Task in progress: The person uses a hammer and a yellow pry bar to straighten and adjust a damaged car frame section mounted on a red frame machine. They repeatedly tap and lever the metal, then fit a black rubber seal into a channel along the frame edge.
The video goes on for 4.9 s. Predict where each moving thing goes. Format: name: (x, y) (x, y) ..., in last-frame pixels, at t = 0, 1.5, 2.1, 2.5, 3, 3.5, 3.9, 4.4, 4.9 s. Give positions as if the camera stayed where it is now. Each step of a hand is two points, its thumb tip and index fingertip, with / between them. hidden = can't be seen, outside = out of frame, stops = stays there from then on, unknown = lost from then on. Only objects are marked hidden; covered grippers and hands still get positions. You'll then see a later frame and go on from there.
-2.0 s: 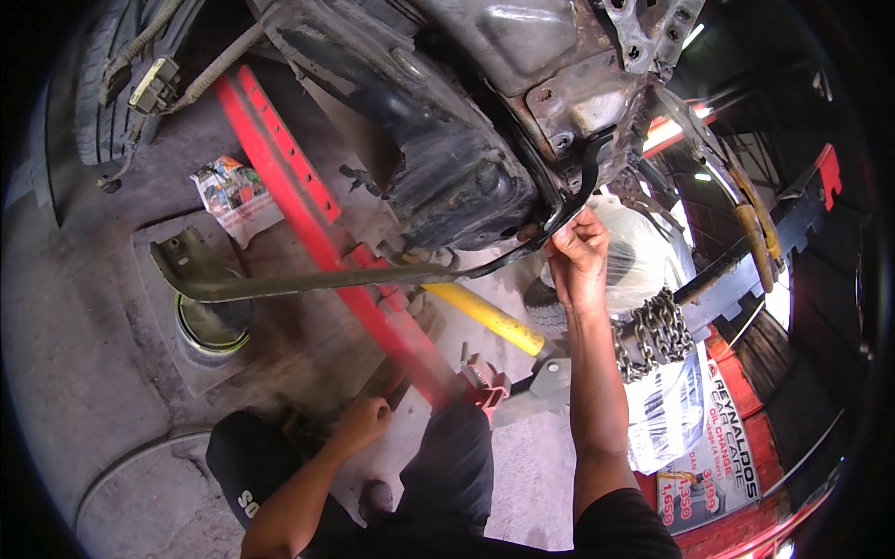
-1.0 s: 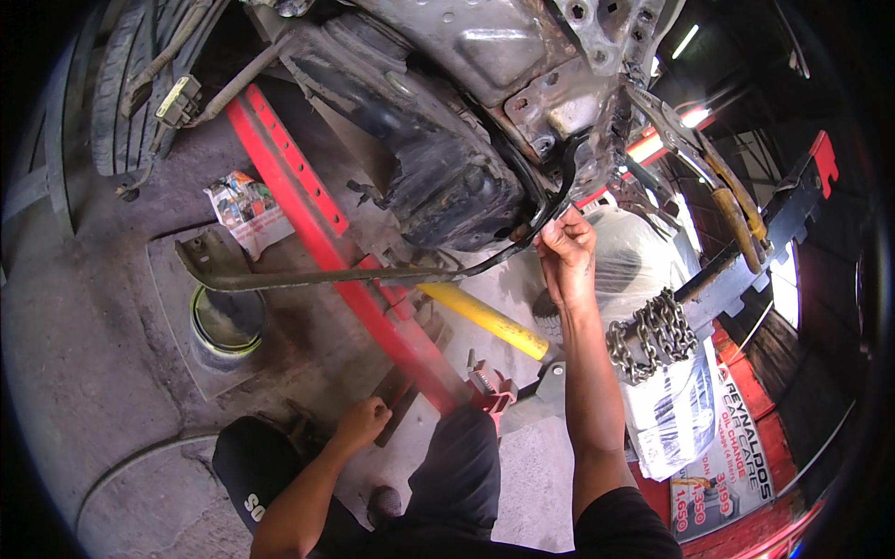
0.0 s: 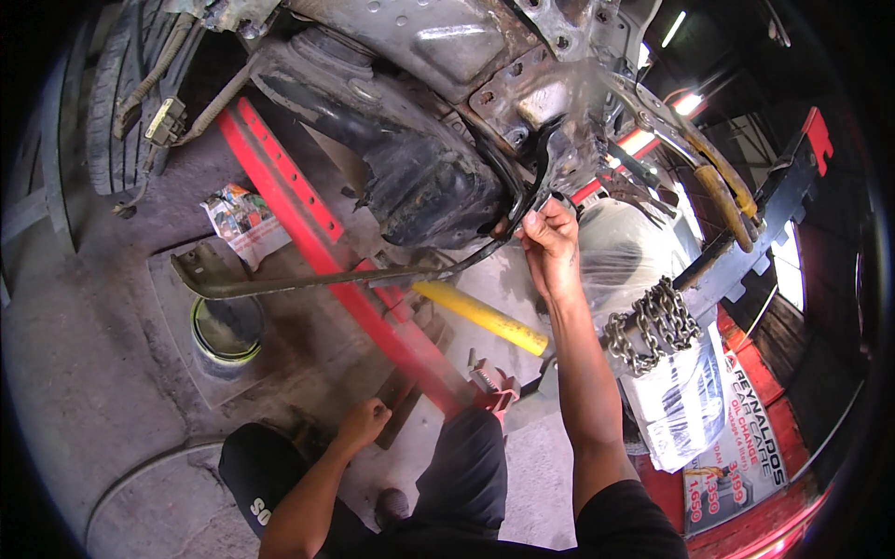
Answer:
black metal support bracket with long arm: (522, 215) (521, 214) (519, 220) (521, 216) (522, 211) (521, 206) (516, 202) (510, 203) (495, 196)
left hand: (390, 413)/(382, 411) (382, 405)/(375, 404) (379, 409)/(372, 409) (381, 404)/(374, 403) (380, 405)/(372, 404) (373, 403)/(363, 399) (373, 402)/(363, 398) (352, 407)/(344, 405) (426, 352)/(417, 338)
right hand: (528, 216)/(516, 206) (527, 216)/(511, 211) (524, 219)/(510, 218) (526, 213)/(511, 209) (525, 215)/(511, 219) (521, 212)/(500, 213) (517, 215)/(500, 217) (511, 212)/(503, 225) (499, 212)/(501, 235)

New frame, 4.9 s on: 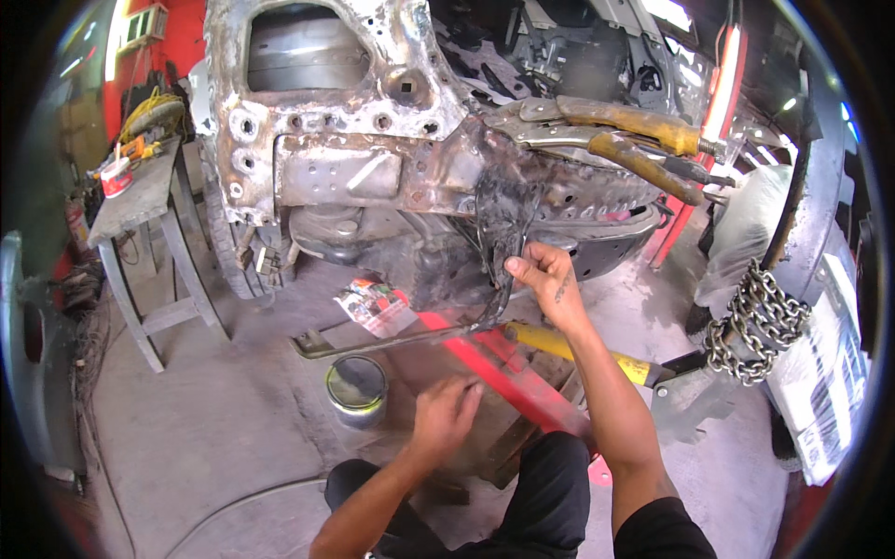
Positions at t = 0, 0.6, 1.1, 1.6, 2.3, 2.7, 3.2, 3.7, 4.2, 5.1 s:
black metal support bracket with long arm: (503, 249) (492, 244) (495, 244) (495, 242) (493, 247) (478, 244) (467, 242) (467, 239) (460, 239) (459, 239)
left hand: (479, 391)/(476, 380) (495, 264)/(459, 225) (500, 264)/(463, 242) (494, 268)/(465, 241) (493, 266)/(458, 246) (479, 265)/(445, 238) (470, 265)/(439, 230) (472, 262)/(444, 227) stops
right hand: (508, 263)/(524, 280) (499, 261)/(507, 273) (501, 260)/(516, 279) (508, 256)/(515, 281) (539, 334)/(535, 323) (476, 461)/(474, 460) (457, 479)/(455, 475) (454, 476)/(452, 473) stops

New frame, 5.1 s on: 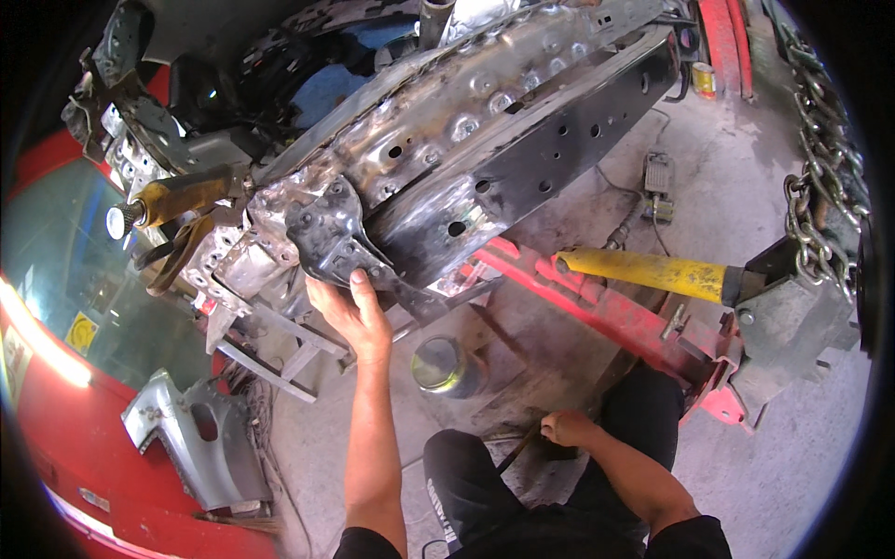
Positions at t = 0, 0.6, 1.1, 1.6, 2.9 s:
left hand: (357, 270)/(323, 255) (354, 271)/(314, 257) (346, 276)/(307, 264) (344, 275)/(305, 266) (367, 269)/(331, 256)

